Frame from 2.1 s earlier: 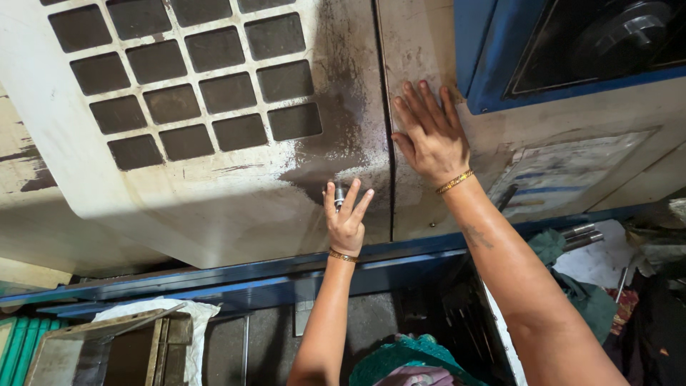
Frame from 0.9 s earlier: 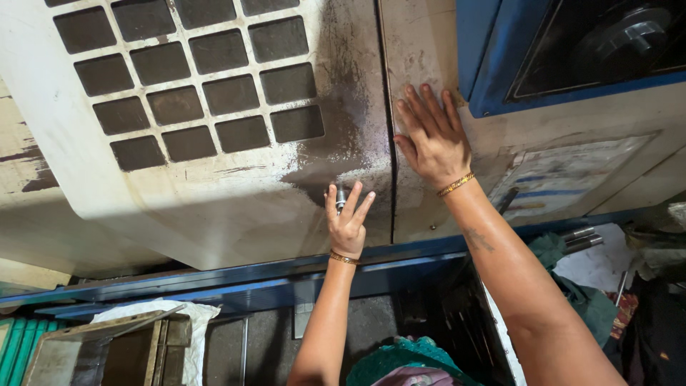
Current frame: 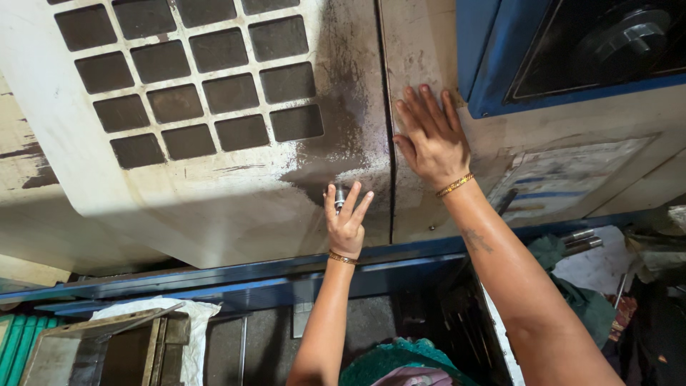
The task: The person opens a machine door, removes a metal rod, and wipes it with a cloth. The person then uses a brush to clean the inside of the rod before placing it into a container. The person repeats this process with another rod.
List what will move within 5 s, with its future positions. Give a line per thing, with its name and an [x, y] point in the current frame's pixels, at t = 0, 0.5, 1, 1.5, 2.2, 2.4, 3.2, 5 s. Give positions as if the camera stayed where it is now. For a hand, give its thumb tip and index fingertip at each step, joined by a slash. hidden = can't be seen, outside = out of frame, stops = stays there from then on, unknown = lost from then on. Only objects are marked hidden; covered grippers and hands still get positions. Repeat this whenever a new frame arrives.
white sliding machine door with grid window: [209, 121] [209, 121] [209, 121] [209, 121] [209, 121] [209, 121] [209, 121] [16, 168]
left hand: [350, 210]/[372, 194] [351, 209]/[372, 194] [352, 209]/[372, 194] [352, 209]/[372, 194] [353, 212]/[373, 195] [353, 211]/[374, 195] [352, 209]/[366, 194] [197, 245]/[190, 233]
right hand: [394, 135]/[400, 99] [395, 136]/[399, 100] [394, 136]/[398, 106] [394, 137]/[399, 104] [398, 135]/[405, 101] [398, 135]/[406, 102] [399, 132]/[401, 108] [387, 130]/[390, 121]

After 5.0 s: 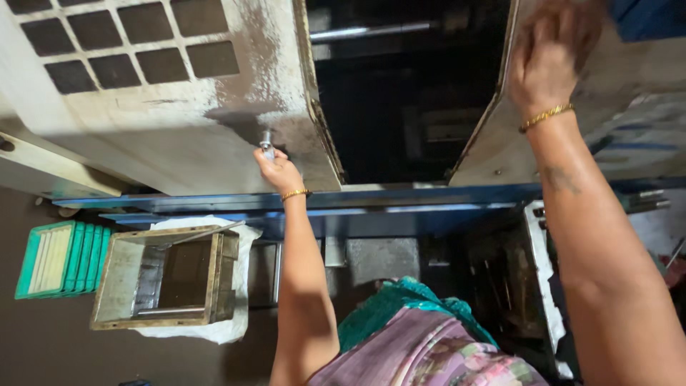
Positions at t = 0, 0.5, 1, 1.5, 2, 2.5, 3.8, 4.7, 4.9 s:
white sliding machine door with grid window: [131, 49] [95, 54] [87, 53] stops
shiny machined metal rod: [359, 32] [359, 32] [359, 32] [359, 32] [359, 32] [359, 32] [396, 27] [398, 146] [403, 163]
left hand: [276, 162]/[271, 149] [250, 164]/[241, 150] [241, 165]/[234, 155] [242, 160]/[236, 155] [245, 164]/[240, 159] [257, 173]/[252, 167] stops

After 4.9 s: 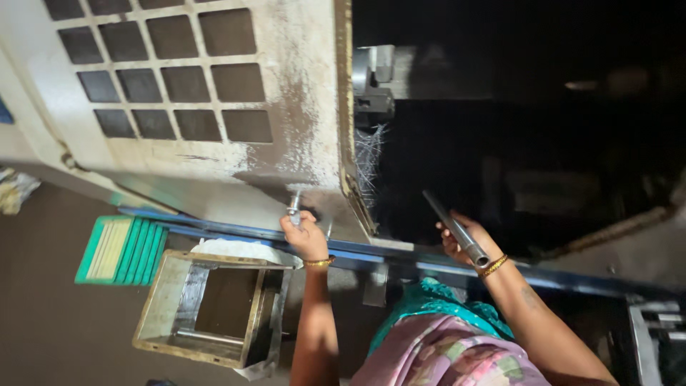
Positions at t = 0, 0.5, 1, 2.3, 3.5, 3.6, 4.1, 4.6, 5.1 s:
shiny machined metal rod: [456, 228] [493, 278] [627, 377] outside outside outside outside stops
dark metal rod with bright ends: hidden hidden outside outside outside outside outside outside [579, 322]
left hand: [303, 221]/[300, 216] [291, 214]/[285, 212] [299, 206]/[289, 201] outside [675, 316]/[664, 308] outside/[681, 308] outside outside/[668, 380] [524, 328]/[526, 311]
right hand: [453, 211]/[442, 226] [491, 266]/[476, 273] [625, 380]/[612, 369] outside outside outside outside outside [658, 352]/[638, 322]

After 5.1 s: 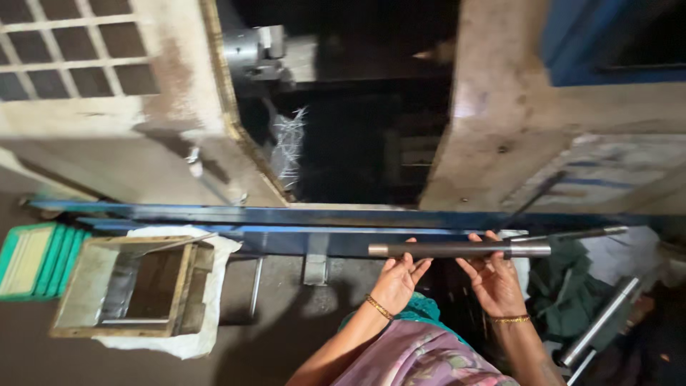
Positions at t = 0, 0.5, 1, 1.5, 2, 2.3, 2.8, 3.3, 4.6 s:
dark metal rod with bright ends: [459, 250] [374, 243] [379, 162] [356, 79] [351, 56] [344, 50] [339, 48] [336, 45] [286, 46]
left hand: [407, 254]/[411, 241] [343, 257]/[342, 241] [257, 211]/[262, 204] [217, 106]/[214, 86] [214, 101]/[223, 92] [215, 104]/[226, 99] [217, 110]/[227, 102] [215, 106]/[224, 97] [214, 96]/[218, 102]
right hand: [499, 252]/[489, 235] [372, 245]/[365, 235] [352, 166]/[358, 151] [326, 77]/[333, 61] [330, 57]/[333, 43] [331, 52]/[332, 44] [327, 50]/[327, 43] [325, 51]/[326, 43] [407, 74]/[416, 63]

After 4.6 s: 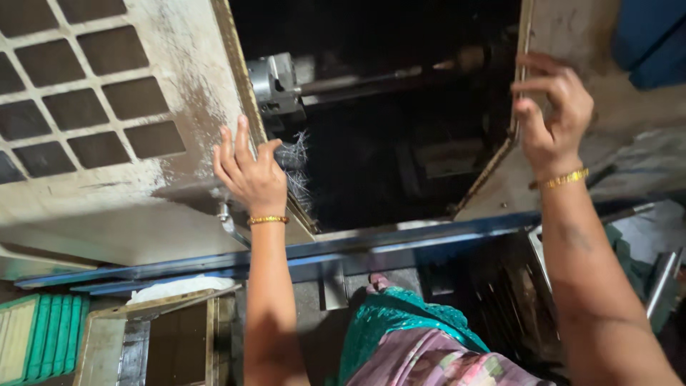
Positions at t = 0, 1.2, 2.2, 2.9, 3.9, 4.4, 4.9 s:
white sliding machine door with grid window: [61, 137] [61, 137] [61, 137] [91, 125] [207, 114] [285, 91] [327, 87]
left hand: [272, 140]/[277, 145] [274, 138]/[281, 142] [276, 142]/[284, 142] [245, 219]/[225, 190] [343, 209]/[337, 179] [412, 198]/[431, 167] [444, 194]/[470, 162]
right hand: [514, 98]/[521, 85] [512, 81]/[518, 74] [516, 82]/[521, 77] [526, 85]/[532, 78] [540, 89]/[578, 60] outside outside

